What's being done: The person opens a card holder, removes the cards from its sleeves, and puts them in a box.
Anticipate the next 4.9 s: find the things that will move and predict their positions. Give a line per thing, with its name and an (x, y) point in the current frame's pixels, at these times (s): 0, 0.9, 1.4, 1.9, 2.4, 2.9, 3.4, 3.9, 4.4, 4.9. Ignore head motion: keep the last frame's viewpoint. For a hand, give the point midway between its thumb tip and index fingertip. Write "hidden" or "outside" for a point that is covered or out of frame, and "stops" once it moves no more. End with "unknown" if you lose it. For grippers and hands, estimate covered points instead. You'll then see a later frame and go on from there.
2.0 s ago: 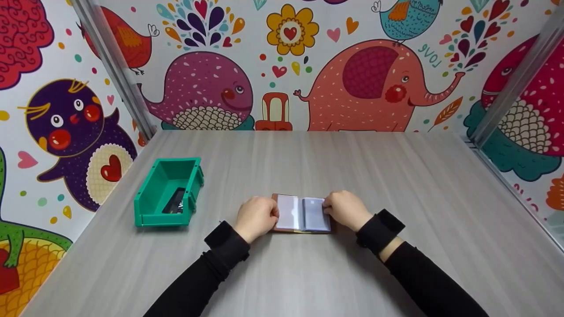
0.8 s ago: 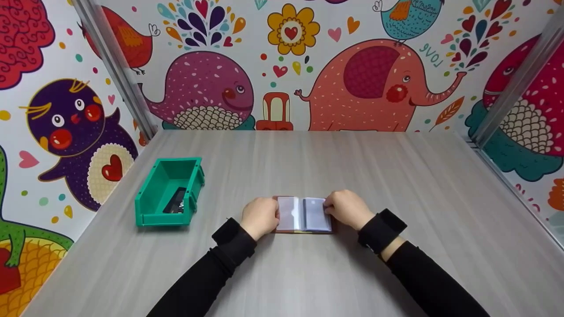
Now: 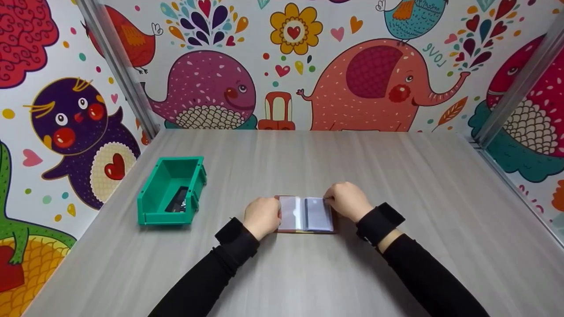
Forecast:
left hand: (276, 222) (276, 223) (277, 223) (277, 223) (277, 223) (277, 224) (284, 217) (311, 211) (314, 218) (310, 220)
right hand: (326, 204) (325, 208) (323, 211) (321, 212) (323, 214) (321, 214) (320, 213) (321, 214) (324, 215) (319, 215)

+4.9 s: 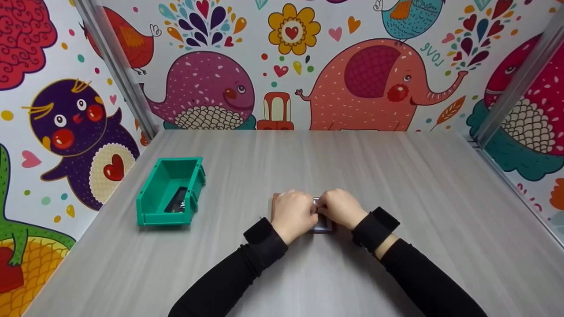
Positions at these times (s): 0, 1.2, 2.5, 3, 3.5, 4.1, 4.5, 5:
left hand: (308, 219) (299, 220) (275, 217) stops

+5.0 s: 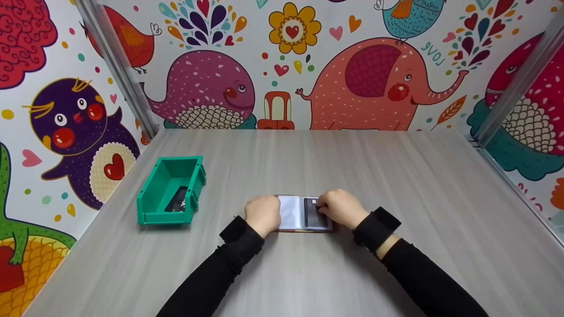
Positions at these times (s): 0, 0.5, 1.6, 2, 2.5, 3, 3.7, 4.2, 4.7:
left hand: (274, 218) (273, 218) (273, 218) (273, 218) (273, 217) (274, 218) (284, 214) (296, 216) (296, 219)

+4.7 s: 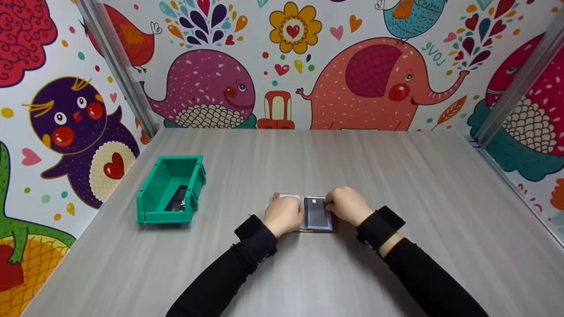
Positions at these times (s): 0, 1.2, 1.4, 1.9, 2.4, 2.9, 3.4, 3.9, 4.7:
black chip card: (316, 212) (315, 212) (315, 212) (314, 212) (310, 212) (305, 212) (302, 212) (296, 208) (283, 194)
left hand: (296, 218) (303, 222) (304, 222) (304, 222) (297, 222) (291, 223) (289, 222) (283, 221) (267, 207)

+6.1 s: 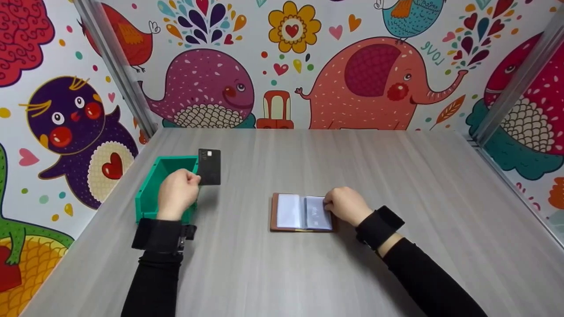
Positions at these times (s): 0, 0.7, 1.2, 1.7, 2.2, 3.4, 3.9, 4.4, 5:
black chip card: (209, 166) (171, 167) (178, 183) (181, 189) (178, 197) hidden hidden (175, 199) (175, 199)
left hand: (195, 184) (161, 186) (168, 199) (174, 205) (171, 201) (189, 187) (209, 186) (233, 190) (262, 204)

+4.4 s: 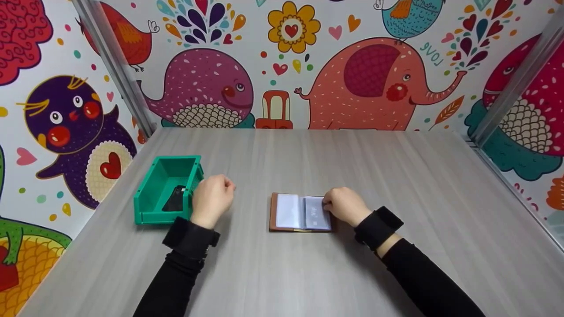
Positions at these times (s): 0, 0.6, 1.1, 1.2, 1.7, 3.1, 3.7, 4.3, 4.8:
left hand: (232, 190) (261, 204) (274, 214) stops

